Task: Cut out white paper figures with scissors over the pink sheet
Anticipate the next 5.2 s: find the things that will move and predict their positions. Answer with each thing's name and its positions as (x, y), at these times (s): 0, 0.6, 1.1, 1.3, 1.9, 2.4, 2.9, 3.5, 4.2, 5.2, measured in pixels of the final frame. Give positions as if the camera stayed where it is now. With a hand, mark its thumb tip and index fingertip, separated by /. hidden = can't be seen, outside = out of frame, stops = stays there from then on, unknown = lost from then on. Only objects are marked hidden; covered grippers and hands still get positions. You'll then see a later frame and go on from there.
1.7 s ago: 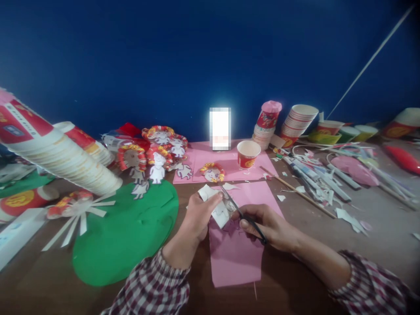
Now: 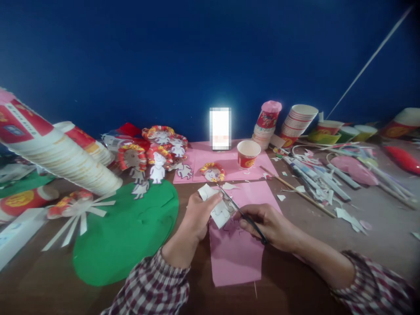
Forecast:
black-handled scissors: (241, 215) (246, 206) (243, 213) (244, 209) (253, 194) (249, 196) (252, 194) (254, 193) (260, 189) (259, 190)
white paper with drawn figure: (217, 207) (220, 206) (221, 206) (221, 204) (224, 203) (225, 200) (229, 195) (230, 194) (235, 190) (234, 190)
left hand: (224, 193)/(222, 194) (224, 192)/(223, 194) (225, 193)/(223, 194) (221, 191)/(223, 191) (225, 197)/(228, 192) (229, 199)/(230, 189) (228, 198)/(233, 189) (226, 199)/(234, 192) (235, 201)/(239, 188) (234, 202)/(238, 190)
right hand: (237, 225)/(234, 225) (241, 212)/(239, 213) (241, 221)/(241, 223) (242, 217)/(242, 220) (243, 209)/(241, 194) (241, 213)/(239, 196) (243, 208)/(241, 194) (245, 204)/(243, 192) (250, 198)/(250, 185) (250, 199)/(250, 185)

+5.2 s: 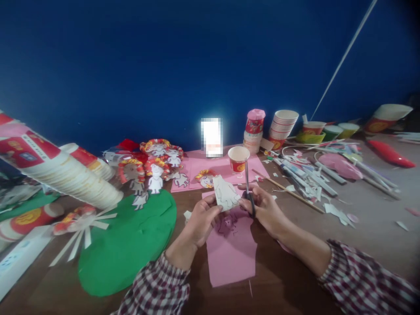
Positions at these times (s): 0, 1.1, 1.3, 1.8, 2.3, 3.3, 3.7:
black-handled scissors: (248, 192) (244, 192) (245, 190) (252, 184) (249, 188) (252, 187) (254, 187)
white paper with drawn figure: (226, 194) (221, 199) (220, 200) (227, 199) (230, 206) (229, 193) (228, 191)
right hand: (240, 201)/(240, 189) (237, 206)/(235, 191) (239, 201)/(237, 189) (246, 191)/(243, 185) (243, 198)/(240, 186) (246, 195)/(245, 181) (247, 194)/(247, 179)

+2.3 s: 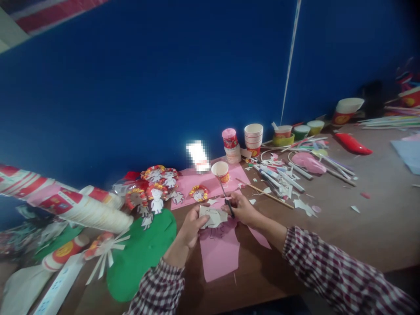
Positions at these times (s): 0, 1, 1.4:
white paper with drawn figure: (213, 216) (209, 206) (210, 205)
left hand: (212, 216)/(209, 206) (214, 213)/(213, 208) (218, 207)/(217, 203)

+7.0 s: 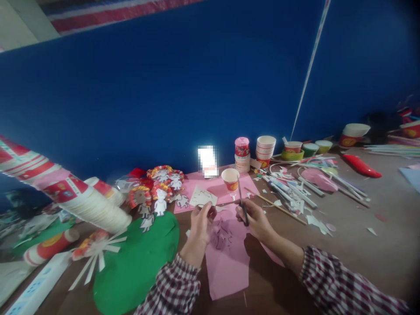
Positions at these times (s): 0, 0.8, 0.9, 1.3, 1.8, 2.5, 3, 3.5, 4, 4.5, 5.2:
black-handled scissors: (241, 203) (234, 214) (232, 214) (230, 217) (232, 215) (239, 213) (236, 211) (241, 201) (237, 214) (242, 206) (238, 209)
left hand: (212, 202)/(207, 206) (212, 206)/(210, 205) (213, 207)/(211, 205) (212, 206)/(210, 206) (212, 207)/(212, 204) (212, 206)/(215, 204) (214, 208)/(215, 205) stops
right hand: (236, 208)/(234, 203) (231, 220)/(226, 207) (231, 223)/(225, 209) (231, 225)/(224, 210) (229, 222)/(226, 210) (232, 220)/(234, 208) (230, 218)/(230, 208) (233, 210)/(233, 196) (233, 223)/(230, 199) (239, 208)/(242, 209) (236, 215)/(233, 205)

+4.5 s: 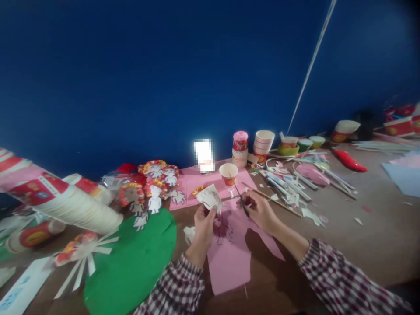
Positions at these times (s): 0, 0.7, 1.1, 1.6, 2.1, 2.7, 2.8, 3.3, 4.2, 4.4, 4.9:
black-handled scissors: (242, 202) (238, 205) (234, 211) (234, 212) (233, 212) stops
right hand: (239, 205)/(242, 206) (236, 211)/(233, 201) (233, 217)/(227, 206) (233, 217)/(228, 208) stops

